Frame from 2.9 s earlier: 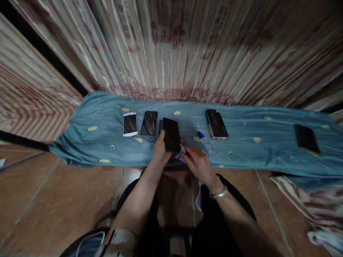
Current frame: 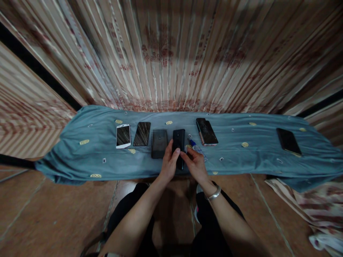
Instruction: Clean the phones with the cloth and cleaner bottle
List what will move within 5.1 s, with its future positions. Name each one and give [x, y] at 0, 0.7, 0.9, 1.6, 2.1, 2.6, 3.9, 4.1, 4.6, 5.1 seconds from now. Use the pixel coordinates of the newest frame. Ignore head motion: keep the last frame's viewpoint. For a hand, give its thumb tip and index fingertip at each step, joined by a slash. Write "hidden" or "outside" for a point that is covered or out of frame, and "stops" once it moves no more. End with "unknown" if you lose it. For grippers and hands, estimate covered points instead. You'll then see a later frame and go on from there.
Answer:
black smartphone with dark blue back: [178, 148] [180, 154] [184, 157] [179, 156] [176, 150] [174, 148] [180, 154] [181, 155] [185, 160] [184, 158]
small white cleaning cloth: [188, 152] [181, 146] [189, 140] [181, 143] [170, 154] [167, 164] [180, 150] [181, 146] [185, 141] [189, 140]
left hand: [178, 148]/[174, 140] [176, 145]/[184, 145] [180, 147]/[191, 147] [173, 146]/[185, 145] [161, 143]/[175, 148] [158, 144]/[176, 141] [169, 144]/[183, 145] [172, 146]/[185, 145] [177, 151]/[189, 150] [176, 150]/[186, 150]
right hand: [180, 152]/[178, 152] [185, 150]/[179, 144] [192, 143]/[187, 137] [186, 150]/[178, 141] [176, 160]/[167, 152] [171, 168]/[163, 163] [184, 153]/[177, 151] [185, 148]/[179, 146] [188, 143]/[183, 139] [191, 144]/[187, 139]

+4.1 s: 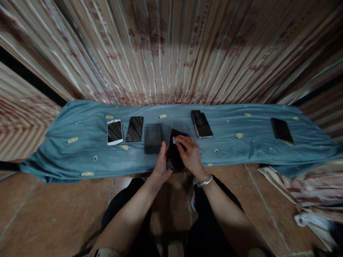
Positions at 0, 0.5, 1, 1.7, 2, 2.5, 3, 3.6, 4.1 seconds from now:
black smartphone with dark blue back: [175, 150] [179, 154] [178, 153] [176, 152] [175, 150] [171, 146] [166, 143] [166, 141] [171, 144]
small white cleaning cloth: [175, 141] [178, 135] [183, 133] [179, 137] [178, 142] [172, 150] [166, 159] [173, 154] [179, 145]
left hand: [165, 141]/[178, 139] [171, 145]/[183, 144] [170, 144]/[180, 144] [168, 143]/[180, 142] [166, 142]/[177, 140] [163, 139]/[172, 141] [156, 136]/[170, 135] [160, 136]/[173, 135] [165, 140]/[175, 139]
right hand: [178, 142]/[172, 140] [181, 137]/[176, 133] [185, 137]/[180, 133] [183, 141]/[177, 137] [181, 146]/[175, 142] [176, 154]/[169, 150] [171, 163]/[163, 159] [178, 157]/[170, 153] [183, 149]/[176, 145]

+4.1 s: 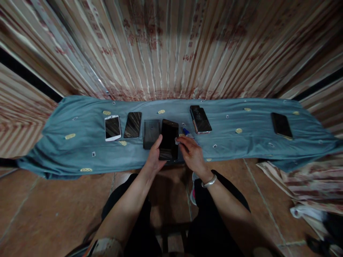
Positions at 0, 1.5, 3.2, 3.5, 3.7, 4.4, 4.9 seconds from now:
black smartphone with dark blue back: [169, 140] [179, 149] [170, 146] [169, 145] [167, 144] [164, 143] [160, 141]
small white cleaning cloth: [177, 141] [185, 129] [165, 150] [162, 154] [162, 157] [162, 163] [165, 161]
left hand: [163, 135]/[173, 134] [173, 144]/[182, 144] [160, 137]/[171, 143] unknown
right hand: [181, 144]/[174, 141] [190, 133]/[183, 129] [172, 154]/[160, 149] [168, 157]/[157, 153] [166, 159]/[157, 156] [167, 163]/[159, 163] [170, 161]/[163, 163]

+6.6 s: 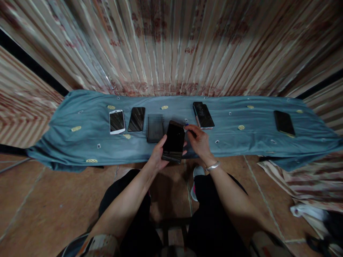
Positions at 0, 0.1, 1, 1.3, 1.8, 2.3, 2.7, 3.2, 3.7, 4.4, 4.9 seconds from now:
small white cleaning cloth: [185, 128] [186, 128] [181, 128] [176, 132] [170, 141] [165, 150] [166, 147] [173, 136] [179, 129] [184, 138] [184, 138]
left hand: [167, 136]/[178, 134] [167, 136]/[178, 135] [168, 138]/[179, 138] [165, 135]/[176, 136] [160, 133]/[172, 133] [158, 131]/[173, 132] [161, 130]/[174, 134] [167, 134]/[179, 135] [169, 137]/[182, 139] [161, 132]/[174, 132] [162, 132]/[164, 129]
right hand: [189, 132]/[183, 130] [189, 132]/[184, 129] [185, 132]/[178, 127] [180, 138]/[171, 131] [176, 147]/[165, 140] [170, 155]/[160, 150] [171, 149]/[162, 146] [177, 138]/[170, 134] [182, 130]/[176, 127] [181, 129]/[180, 128] [180, 126]/[179, 127]

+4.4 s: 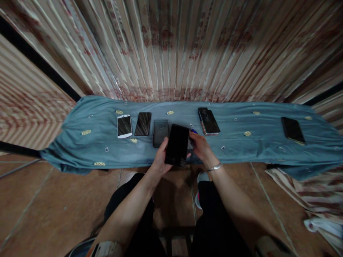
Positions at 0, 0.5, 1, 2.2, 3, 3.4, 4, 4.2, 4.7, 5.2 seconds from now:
black smartphone with dark blue back: [177, 145] [177, 145] [177, 143] [180, 148] [180, 150] [178, 150] [179, 149] [182, 150] [184, 150] [178, 148]
small white cleaning cloth: [190, 143] [190, 143] [188, 143] [185, 134] [188, 135] [188, 135] [190, 134] [186, 135] [184, 134] [177, 139]
left hand: [167, 137]/[180, 137] [169, 137]/[170, 134] unknown
right hand: [187, 134]/[186, 133] [186, 131]/[185, 132] [185, 131]/[184, 133] [189, 138]/[182, 131] [189, 136]/[183, 131] [188, 134]/[184, 132] [189, 134]/[186, 130] [187, 138]/[183, 130] [188, 140]/[182, 128] [183, 144]/[173, 138]

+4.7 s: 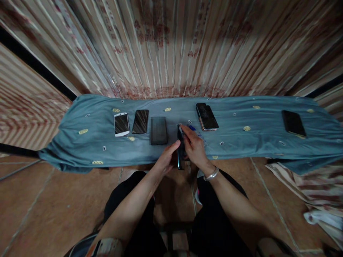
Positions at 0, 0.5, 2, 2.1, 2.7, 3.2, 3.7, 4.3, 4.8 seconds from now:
small white cleaning cloth: [181, 131] [174, 136] [182, 132] [182, 132] [180, 133] [178, 136] [179, 133] [185, 131] [181, 134]
left hand: [182, 140]/[185, 146] [173, 135]/[180, 137] [177, 141]/[184, 143] [178, 141]/[185, 143] [173, 139]/[181, 140] [173, 138]/[180, 138] [181, 142]/[184, 143] [182, 139]/[183, 140] [175, 136]/[183, 140]
right hand: [185, 137]/[178, 125] [179, 141]/[170, 135] [186, 134]/[178, 129] [186, 134]/[178, 129] [185, 136]/[177, 132] [182, 140]/[173, 136] [183, 137]/[177, 132] [186, 132]/[181, 128] [185, 136]/[178, 130]

